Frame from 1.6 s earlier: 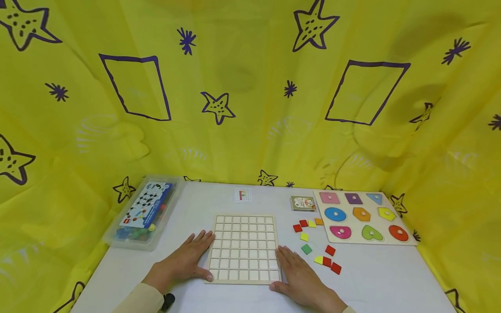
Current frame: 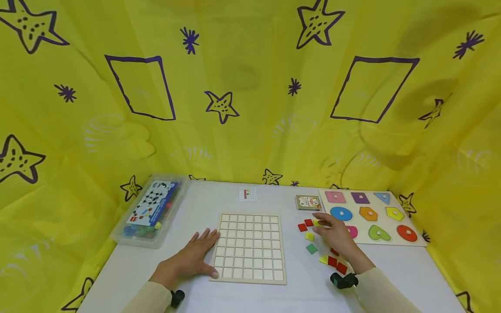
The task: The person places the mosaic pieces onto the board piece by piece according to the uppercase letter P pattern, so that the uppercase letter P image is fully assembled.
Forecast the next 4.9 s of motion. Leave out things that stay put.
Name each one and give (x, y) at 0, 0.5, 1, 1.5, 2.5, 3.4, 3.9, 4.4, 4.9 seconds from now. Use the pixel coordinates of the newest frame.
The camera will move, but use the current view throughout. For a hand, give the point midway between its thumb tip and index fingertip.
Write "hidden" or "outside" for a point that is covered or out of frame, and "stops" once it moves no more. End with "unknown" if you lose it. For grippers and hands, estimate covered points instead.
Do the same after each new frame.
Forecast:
yellow square tile: (315, 223) (315, 223) (315, 223) (316, 226) (311, 229) (314, 233) (314, 231) (312, 233) (311, 234)
right hand: (317, 222) (313, 228) (320, 222) (318, 226) (316, 231) (316, 235) stops

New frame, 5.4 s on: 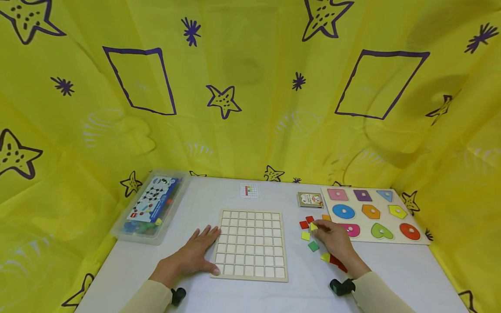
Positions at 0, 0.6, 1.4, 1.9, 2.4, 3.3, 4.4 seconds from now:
yellow square tile: (313, 227) (298, 217) (261, 217) (259, 222) stops
right hand: (318, 228) (301, 217) (264, 218) (262, 223) (262, 224) (263, 221) (301, 211)

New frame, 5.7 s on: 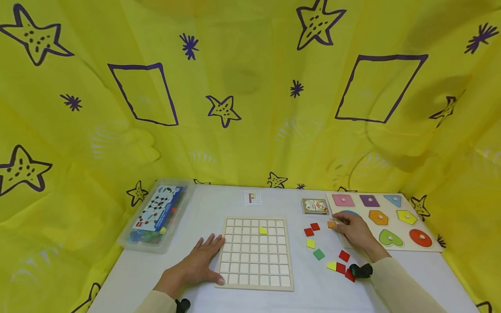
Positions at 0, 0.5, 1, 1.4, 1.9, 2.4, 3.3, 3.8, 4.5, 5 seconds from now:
orange square tile: (332, 224) (331, 225) (330, 223) (328, 221) (311, 217) (289, 219) (258, 224) (256, 228) stops
right hand: (337, 223) (336, 226) (335, 225) (333, 222) (316, 218) (295, 220) (263, 226) (260, 229) stops

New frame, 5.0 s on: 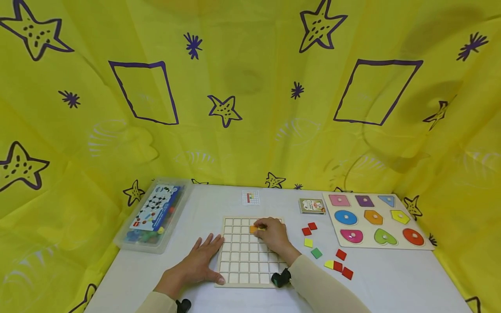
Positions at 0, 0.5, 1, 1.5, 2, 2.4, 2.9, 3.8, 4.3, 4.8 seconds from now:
red square tile: (312, 226) (312, 226) (312, 226) (312, 226) (312, 226) (313, 227) (313, 224) (304, 218) (287, 219) (266, 219)
right hand: (258, 230) (259, 228) (273, 224) (301, 228) (320, 225) (317, 227) (318, 227) (309, 218) (291, 220) (271, 220)

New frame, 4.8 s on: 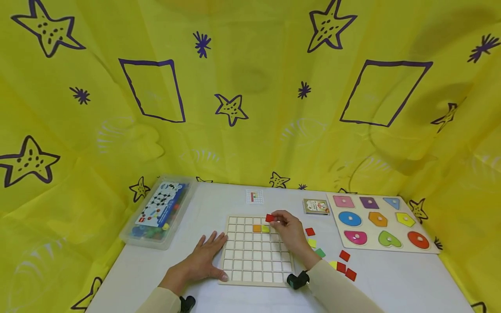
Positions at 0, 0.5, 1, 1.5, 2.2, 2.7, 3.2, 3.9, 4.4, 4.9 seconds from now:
red square tile: (270, 218) (255, 221) (251, 224) (249, 227) stops
right hand: (274, 219) (259, 223) (255, 226) (253, 228) (253, 229) (254, 225) (268, 220) (315, 227) stops

